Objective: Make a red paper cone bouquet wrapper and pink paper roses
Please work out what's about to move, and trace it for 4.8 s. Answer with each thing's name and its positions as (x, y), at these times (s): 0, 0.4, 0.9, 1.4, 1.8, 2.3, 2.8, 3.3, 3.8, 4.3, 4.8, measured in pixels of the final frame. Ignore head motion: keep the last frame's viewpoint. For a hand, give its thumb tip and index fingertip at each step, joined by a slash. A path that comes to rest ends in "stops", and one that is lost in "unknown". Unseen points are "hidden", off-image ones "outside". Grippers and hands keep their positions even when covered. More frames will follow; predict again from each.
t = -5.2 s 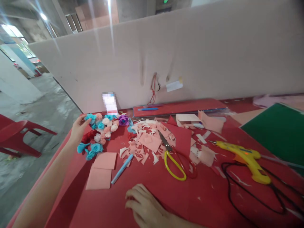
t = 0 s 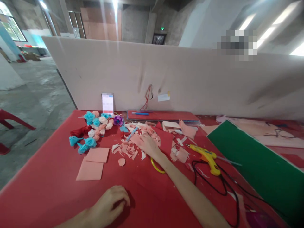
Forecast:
pink paper sheet: (138, 139) (145, 140) (132, 166) (121, 172) (120, 183) (121, 188) (121, 178) (119, 171) (119, 179) (118, 185) (117, 195)
left hand: (124, 201)/(129, 211) (126, 202)/(130, 213) (117, 166)/(120, 164) (115, 168)/(105, 174) (106, 176)/(112, 179) (106, 180)/(113, 176) (106, 176)/(113, 170) (115, 172)/(114, 181) (112, 171)/(106, 180) (105, 175)/(108, 180) (102, 185)/(105, 196)
right hand: (138, 139)/(138, 136) (139, 138)/(140, 136) (135, 161)/(140, 164) (125, 170)/(123, 169) (131, 172)/(128, 180) (131, 174)/(126, 173) (132, 160)/(122, 155) (127, 171)/(123, 169) (128, 172)/(120, 170) (130, 175)/(129, 181) (133, 180)/(133, 200)

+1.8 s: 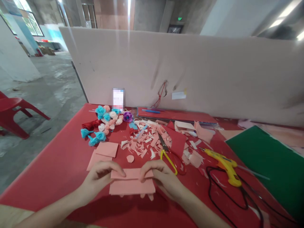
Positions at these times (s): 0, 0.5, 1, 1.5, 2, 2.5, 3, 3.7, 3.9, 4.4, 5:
pink paper sheet: (132, 182) (133, 186) (132, 175) (131, 168) (130, 177) (131, 184) (130, 194) (129, 198) (129, 199) (140, 211) (133, 197)
left hand: (117, 172)/(123, 176) (118, 177)/(124, 173) (117, 173)/(125, 167) (126, 170)/(125, 178) (124, 168)/(117, 176) (118, 172)/(121, 177) (114, 182)/(116, 192) (117, 182)/(112, 194) (120, 183)/(113, 196) (131, 197)/(124, 205) (124, 186)/(118, 195)
right hand: (144, 172)/(140, 179) (144, 174)/(138, 172) (144, 159)/(133, 152) (139, 170)/(134, 167) (140, 171)/(131, 168) (143, 175)/(141, 181) (147, 181)/(146, 201) (150, 188)/(149, 212) (152, 193)/(139, 222) (135, 188)/(128, 215) (153, 180)/(164, 207)

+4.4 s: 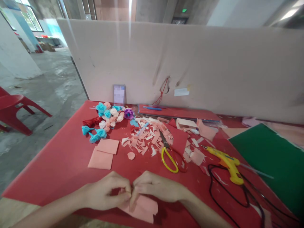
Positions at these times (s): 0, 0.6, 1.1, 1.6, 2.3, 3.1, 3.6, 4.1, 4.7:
pink paper sheet: (140, 207) (134, 193) (143, 184) (136, 201) (135, 174) (135, 190) (133, 183) (114, 129) (121, 130)
scissors with yellow and red handles: (168, 149) (168, 149) (168, 149) (168, 149) (168, 149) (169, 150) (178, 150) (167, 159) (159, 173)
left hand: (131, 194)/(125, 201) (124, 183)/(119, 192) (123, 185)/(119, 199) (139, 195)/(128, 214) (139, 192)/(141, 176) (143, 190)/(141, 190) (139, 182)/(136, 184) (117, 126)/(118, 121) (122, 129)/(125, 127)
right hand: (135, 185)/(128, 211) (154, 177)/(165, 204) (145, 174)/(146, 178) (137, 189)/(134, 195) (146, 169)/(145, 172) (171, 157)/(171, 147) (175, 156)/(176, 148) (161, 168)/(158, 169) (160, 197)/(147, 181)

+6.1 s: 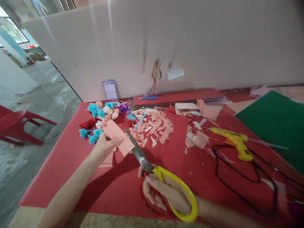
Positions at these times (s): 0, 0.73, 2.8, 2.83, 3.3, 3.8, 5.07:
pink paper sheet: (119, 137) (122, 137) (127, 144) (127, 144) (127, 145) (126, 146) hidden
left hand: (123, 138)/(119, 136) (127, 137)/(122, 138) (124, 143)/(121, 142) unknown
right hand: (145, 175)/(139, 179) (145, 167)/(153, 193) (144, 169)/(139, 179) (144, 169)/(139, 179) (143, 171)/(142, 186) (142, 170)/(141, 184) (142, 172)/(148, 200)

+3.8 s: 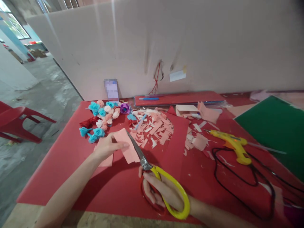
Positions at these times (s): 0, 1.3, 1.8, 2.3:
pink paper sheet: (127, 146) hidden (130, 152) (132, 149)
scissors with yellow and red handles: (149, 168) (150, 170) (148, 168) (157, 152)
right hand: (142, 170)/(140, 184) (142, 172)/(147, 200) (142, 170)/(145, 195) (151, 151)/(150, 162)

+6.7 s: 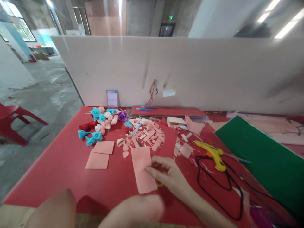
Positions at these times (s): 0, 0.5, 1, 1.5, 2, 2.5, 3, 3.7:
pink paper sheet: (144, 170) (144, 169) (146, 166) (140, 161) (140, 168) (140, 166) (142, 163) (142, 163)
right hand: (146, 166)/(151, 173) (146, 167)/(151, 173) (147, 162)/(148, 169) (142, 158)/(140, 153) (151, 163)/(143, 171) (150, 161)/(143, 171) (153, 162)/(145, 170) (157, 159)/(149, 149)

